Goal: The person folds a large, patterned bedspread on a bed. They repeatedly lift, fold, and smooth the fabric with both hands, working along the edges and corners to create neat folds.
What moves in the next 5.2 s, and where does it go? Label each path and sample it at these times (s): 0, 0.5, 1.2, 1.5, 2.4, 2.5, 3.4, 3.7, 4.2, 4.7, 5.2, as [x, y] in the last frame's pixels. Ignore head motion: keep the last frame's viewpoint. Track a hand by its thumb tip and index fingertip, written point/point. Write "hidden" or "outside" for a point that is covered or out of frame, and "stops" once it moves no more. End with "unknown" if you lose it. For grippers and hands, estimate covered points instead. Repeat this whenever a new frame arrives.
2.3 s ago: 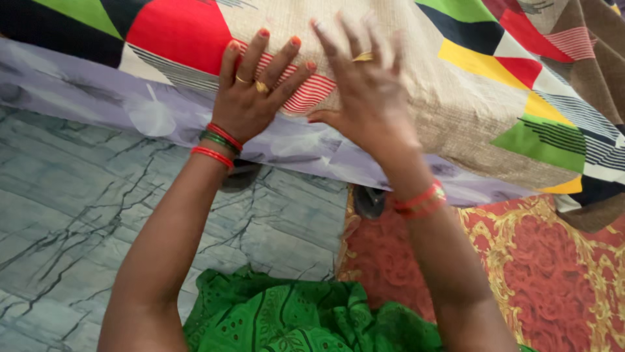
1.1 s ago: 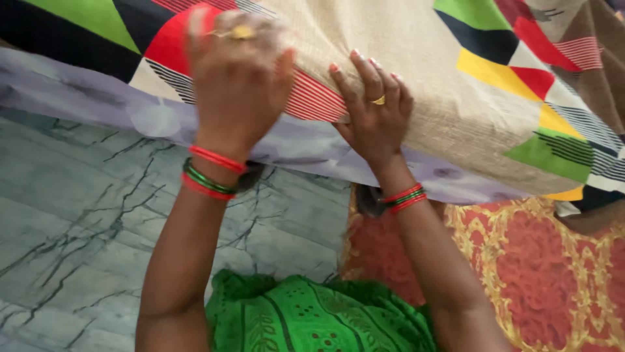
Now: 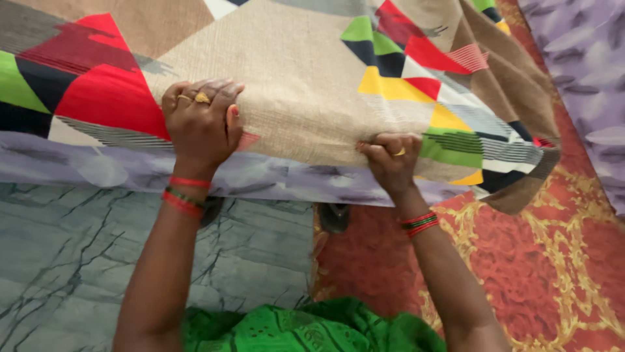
beige bedspread with colorful geometric pattern: [293, 83] [306, 80] [326, 84] [337, 82] [376, 97] [384, 94] [396, 86] [397, 69] [422, 90] [443, 85] [445, 38]
left hand: [237, 104]/[240, 86] [379, 121]/[377, 91] [374, 122]/[376, 100] [375, 117]/[355, 112] [424, 130]/[421, 111] [424, 128]/[421, 111] [471, 139]/[475, 111] [463, 139]/[467, 117] [460, 143]/[467, 121] [461, 142]/[469, 124] [454, 134]/[461, 117]
right hand: [360, 145]/[363, 152] [374, 148]/[382, 147] [469, 111]/[486, 117] [452, 121]/[468, 123] [483, 126]/[483, 126] [486, 128]/[482, 123] [513, 123]/[519, 97] [486, 130]/[487, 127] [528, 119]/[529, 127] [555, 113]/[541, 117] [515, 104]/[527, 94]

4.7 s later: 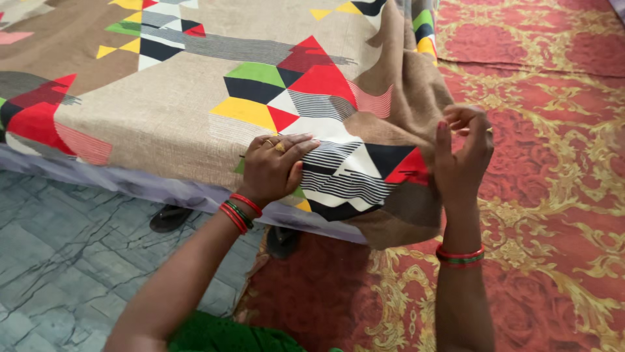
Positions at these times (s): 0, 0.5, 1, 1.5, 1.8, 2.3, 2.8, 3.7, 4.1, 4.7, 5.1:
beige bedspread with colorful geometric pattern: [234, 103] [228, 61] [208, 79] [210, 79] [208, 80] [209, 81] [235, 109] [239, 102] [238, 112] [211, 90] [211, 91]
left hand: [301, 158]/[316, 139] [298, 150]/[310, 133] [298, 155]/[308, 138] [303, 157]/[310, 138] [319, 181]/[320, 142] [317, 200]/[331, 150] [313, 178]/[330, 141] [318, 190]/[337, 177] [332, 205]/[343, 172] [366, 184]/[382, 164] [372, 200]/[398, 190]
right hand: [445, 122]/[448, 128] [425, 115]/[452, 100] [467, 114]/[495, 109] [412, 139]/[430, 156] [419, 136]/[437, 139] [411, 141]/[424, 172] [429, 138]/[431, 147] [432, 157]/[429, 162] [428, 159]/[422, 162] [432, 175]/[424, 181] [426, 177]/[419, 184]

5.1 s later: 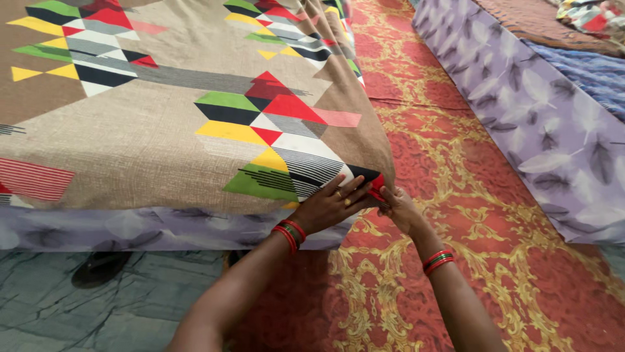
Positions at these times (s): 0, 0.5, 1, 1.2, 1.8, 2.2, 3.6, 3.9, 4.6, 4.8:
beige bedspread with colorful geometric pattern: [186, 108] [180, 111] [158, 98] [156, 97] [140, 102] [150, 92] [178, 133] [175, 128] [165, 120] [171, 118]
left hand: [352, 207]/[375, 196] [349, 203]/[373, 191] [312, 210]/[326, 181] [297, 195]/[296, 155] [288, 185]/[305, 165] [290, 184]/[309, 165] [233, 173]/[241, 148] [246, 188]/[261, 173] [182, 164]/[191, 141] [192, 181]/[206, 169]
right hand: [384, 187]/[375, 194] [400, 168]/[407, 158] [326, 199]/[332, 163] [326, 194]/[336, 163] [326, 196]/[336, 167] [321, 238]/[322, 226] [304, 183]/[293, 159] [294, 197]/[289, 160] [266, 174]/[247, 157] [270, 179]/[249, 167]

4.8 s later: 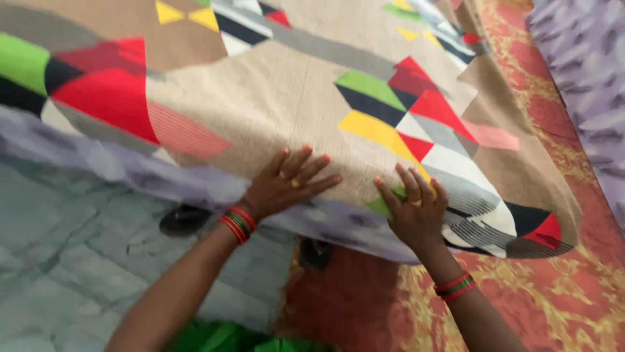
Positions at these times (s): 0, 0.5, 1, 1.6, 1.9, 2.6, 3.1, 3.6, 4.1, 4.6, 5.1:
beige bedspread with colorful geometric pattern: [312, 103] [308, 110] [305, 105] [298, 101] [294, 95] [308, 117] [345, 113] [340, 120] [341, 119] [349, 113] [331, 87]
left hand: [318, 179]/[344, 172] [314, 181]/[340, 175] [274, 179]/[294, 126] [271, 150]/[285, 131] [266, 149]/[282, 132] [287, 199]/[293, 136] [380, 201]/[397, 175] [368, 200]/[384, 177] [407, 210]/[397, 185] [455, 220]/[469, 193] [452, 216]/[467, 194]
right hand: [396, 195]/[380, 177] [349, 212]/[355, 158] [350, 192]/[346, 151] [317, 183]/[305, 143] [312, 187]/[303, 144] [373, 200]/[376, 176] [442, 213]/[457, 201] [526, 193]/[511, 182] [504, 217]/[491, 210] [505, 224]/[486, 214] [484, 219]/[475, 209]

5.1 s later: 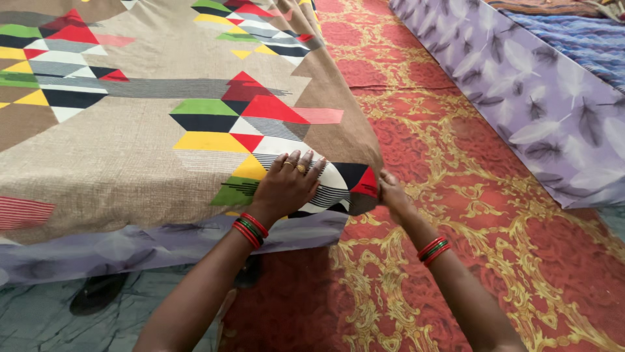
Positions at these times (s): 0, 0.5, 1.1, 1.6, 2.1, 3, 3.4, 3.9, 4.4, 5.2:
beige bedspread with colorful geometric pattern: [176, 112] [166, 126] [181, 125] [127, 146] [131, 124] [184, 135] [249, 136] [272, 147] [253, 136] [224, 104]
left hand: [318, 181]/[321, 158] [313, 185]/[317, 162] [273, 214]/[281, 158] [271, 201]/[264, 164] [209, 203]/[213, 171] [206, 188]/[215, 166] [195, 204]/[205, 186] [218, 246]/[238, 223] [252, 211]/[254, 189] [280, 182]/[280, 168]
right hand: [381, 175]/[374, 170] [348, 143]/[349, 113] [366, 154]/[357, 147] [270, 219]/[271, 166] [285, 189]/[268, 175] [306, 195]/[298, 152] [318, 178]/[310, 165] [307, 168]/[298, 155] [308, 183]/[292, 169] [330, 141]/[352, 142]

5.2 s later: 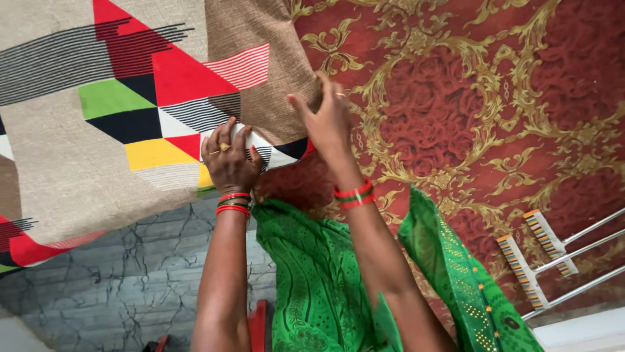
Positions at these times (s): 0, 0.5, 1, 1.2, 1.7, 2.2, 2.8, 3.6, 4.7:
beige bedspread with colorful geometric pattern: [142, 108] [121, 79] [118, 89] [116, 82] [123, 75] [147, 91] [165, 107] [118, 91] [206, 96]
left hand: [253, 146]/[246, 127] [253, 150]/[247, 129] [250, 156]/[245, 135] [249, 158]/[244, 136] [255, 163]/[252, 143] [278, 132]/[285, 126] [298, 133]/[295, 127] [320, 126]/[309, 124] [335, 107]/[323, 105]
right hand: [290, 95]/[321, 74] [303, 106]/[306, 101] [313, 106]/[325, 90] [299, 81]/[314, 74] [321, 93]/[318, 99] [327, 95]/[322, 108] [329, 112]/[329, 122] [269, 103]/[261, 97] [297, 81]/[287, 81]

